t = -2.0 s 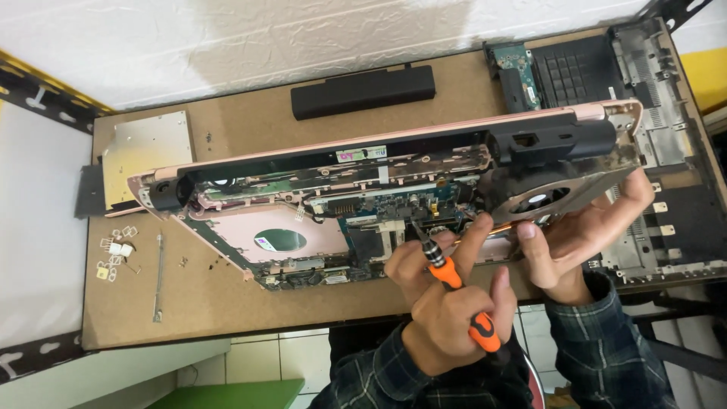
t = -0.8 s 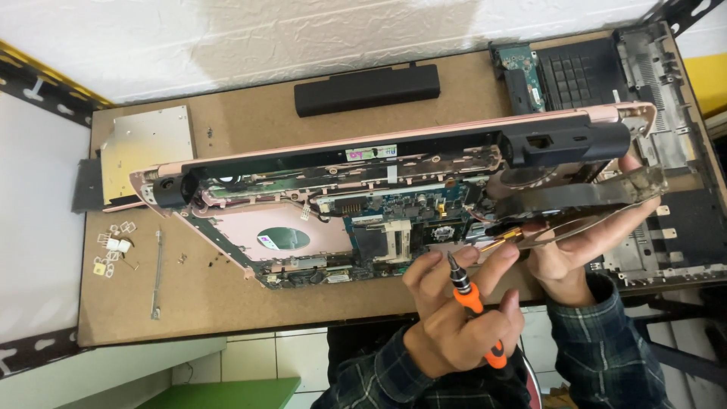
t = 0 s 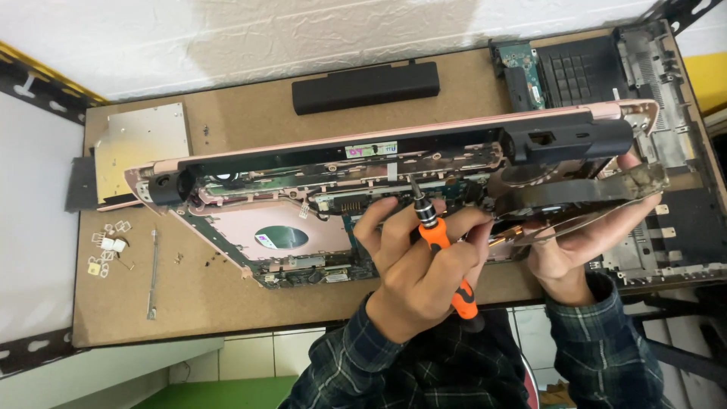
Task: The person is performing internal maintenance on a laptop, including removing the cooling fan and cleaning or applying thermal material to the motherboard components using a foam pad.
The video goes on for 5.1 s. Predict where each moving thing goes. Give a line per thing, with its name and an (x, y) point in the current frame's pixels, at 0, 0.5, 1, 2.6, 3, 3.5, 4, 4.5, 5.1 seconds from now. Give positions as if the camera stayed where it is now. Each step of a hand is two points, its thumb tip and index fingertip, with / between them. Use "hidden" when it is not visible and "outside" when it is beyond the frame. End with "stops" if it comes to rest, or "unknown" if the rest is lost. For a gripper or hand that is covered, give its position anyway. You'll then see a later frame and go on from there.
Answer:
cooling fan with copper heatsink: (562, 208) (561, 206) (562, 210) (568, 225) (572, 232) (548, 191) (543, 188) (544, 189) (540, 182)
orange and black screwdriver: (445, 259) (442, 262) (415, 268) (440, 256) (443, 260) (445, 236) (450, 232) (455, 227) (447, 228)
left hand: (485, 217)/(467, 256) (470, 216)/(462, 263) (451, 216)/(435, 262) (469, 220)/(460, 254) (484, 226)/(461, 262) (479, 201)/(460, 238) (469, 206)/(463, 233) (466, 211)/(469, 227) (432, 207)/(457, 229)
right hand: (545, 227)/(652, 189) (546, 224)/(652, 192) (542, 229)/(638, 164) (570, 224)/(610, 162) (579, 233)/(605, 163) (533, 215)/(633, 168) (532, 209)/(605, 158) (530, 209)/(599, 164) (528, 204)/(596, 158)

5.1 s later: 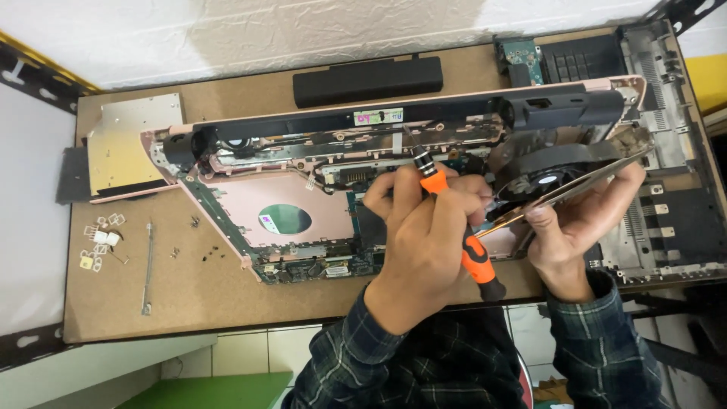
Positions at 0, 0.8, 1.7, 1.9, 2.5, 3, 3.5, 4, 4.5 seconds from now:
cooling fan with copper heatsink: (549, 177) (547, 175) (543, 176) (543, 173) (544, 178) (537, 167) (521, 134) (486, 128) (467, 135)
orange and black screwdriver: (457, 222) (453, 217) (448, 239) (460, 234) (466, 249) (361, 300) (222, 253) (236, 244) (224, 248)
left hand: (442, 201)/(467, 223) (444, 206)/(463, 219) (501, 208)/(470, 242) (507, 199)/(481, 233) (524, 206)/(489, 245) (409, 238)/(393, 276) (270, 236)/(212, 200) (283, 234)/(239, 201) (267, 234)/(231, 205)
right hand: (536, 200)/(606, 153) (536, 200)/(597, 153) (553, 201)/(603, 154) (556, 204)/(604, 159) (561, 206)/(607, 159) (555, 197)/(600, 156) (543, 170)/(580, 131) (505, 159)/(531, 126) (471, 177)/(506, 136)

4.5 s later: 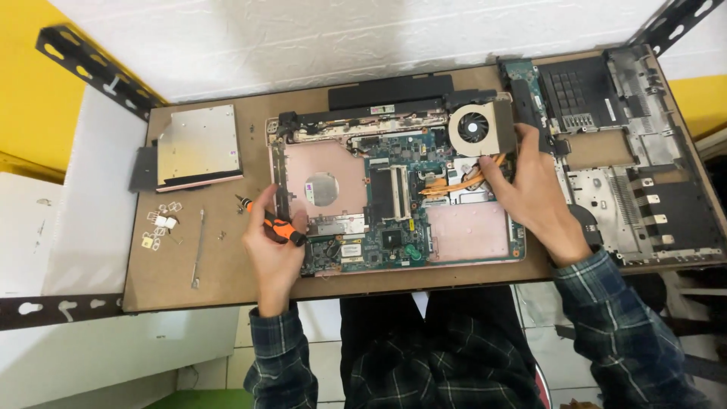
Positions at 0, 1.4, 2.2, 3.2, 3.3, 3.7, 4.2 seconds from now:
cooling fan with copper heatsink: (474, 128) (462, 136) stops
orange and black screwdriver: (270, 222) (278, 219) (439, 171) (440, 156) (442, 160) (437, 167) (442, 172)
left hand: (306, 212)/(277, 187) (320, 211)/(288, 214) (456, 178)/(457, 157) (453, 155)/(457, 138) (451, 156)/(460, 143) (448, 167)/(457, 152) (459, 199)/(463, 162)
right hand: (478, 161)/(507, 130) (465, 167)/(500, 164) (473, 123)/(469, 105) (475, 136)/(472, 102) (475, 138)/(471, 103) (469, 151)/(462, 108) (466, 155)/(460, 107)

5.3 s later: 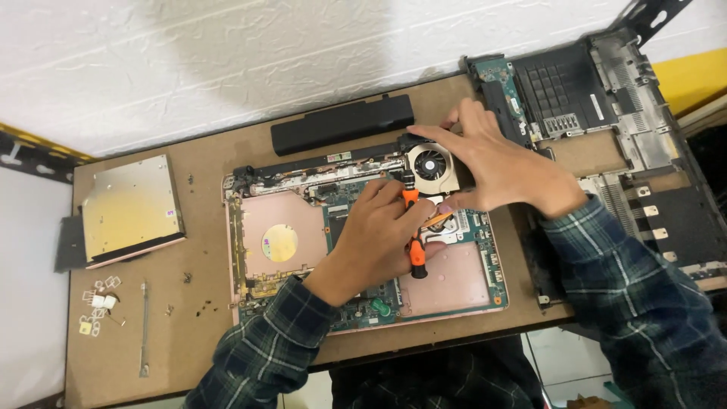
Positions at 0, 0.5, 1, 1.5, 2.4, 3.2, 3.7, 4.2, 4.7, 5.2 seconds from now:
orange and black screwdriver: (413, 225) (409, 220) (406, 214) (248, 292) (192, 288) (218, 246) stops
dark foam pad: (72, 242) (72, 242) (72, 242) (72, 242) (72, 242) (72, 242) (66, 237) (26, 228) (73, 230) (38, 214)
left hand: (441, 240)/(430, 211) (426, 243)/(421, 207) (422, 244)/(418, 210) (277, 289)/(276, 281) (213, 306)/(182, 273) (110, 253)/(120, 227) (69, 245)/(62, 258) (4, 238)/outside (83, 245)/(56, 251) (41, 232)/(10, 236)
right hand: (438, 218)/(416, 134) (436, 205)/(414, 132) (433, 206)/(413, 127) (438, 202)/(412, 124) stops

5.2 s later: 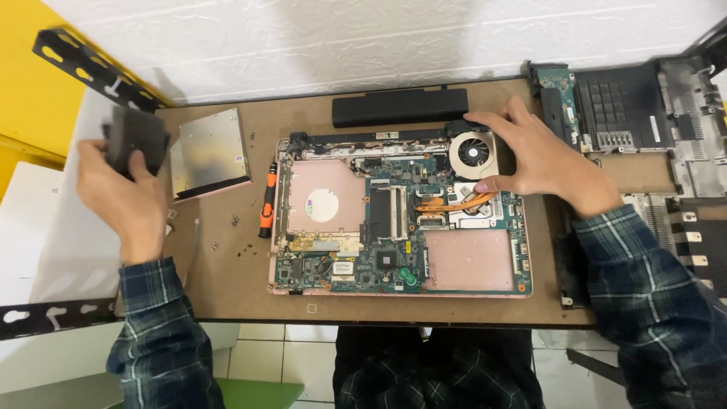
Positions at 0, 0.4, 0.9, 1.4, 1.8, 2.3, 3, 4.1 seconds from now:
dark foam pad: (135, 141) (280, 121) (355, 122) (377, 118) (457, 178) (479, 149) (482, 136) (454, 186)
dark foam pad: (157, 142) (320, 97) (486, 122) (506, 102) (468, 124) (432, 106) (419, 144) (428, 154)
left hand: (133, 157)/(112, 154) (272, 141)/(248, 117) (367, 144)/(360, 127) (379, 135)/(369, 117) (454, 183)/(456, 170) (438, 166)/(434, 142) (433, 154)/(438, 143) (394, 159)/(416, 149)
right hand: (478, 191)/(467, 117) (468, 186)/(458, 117) (497, 137)/(496, 120) (512, 115)/(510, 94) (483, 139)/(476, 114) (473, 159)/(481, 150) (485, 148)/(469, 140) (457, 185)/(462, 174)

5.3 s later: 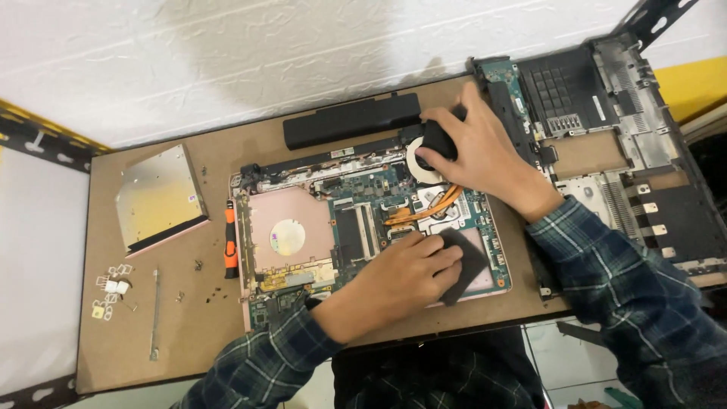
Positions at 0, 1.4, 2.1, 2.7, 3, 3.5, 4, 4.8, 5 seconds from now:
dark foam pad: (459, 264) (462, 236) (452, 280) (452, 280) (469, 277) (471, 267) (337, 203) (305, 212) (293, 215)
left hand: (455, 283)/(454, 268) (476, 247)/(463, 265) (439, 284)/(450, 282) (445, 275)/(446, 276) (457, 278)/(460, 280) (470, 273)/(471, 277) (314, 223)/(355, 196) (311, 240)/(326, 219) (283, 235)/(295, 206)

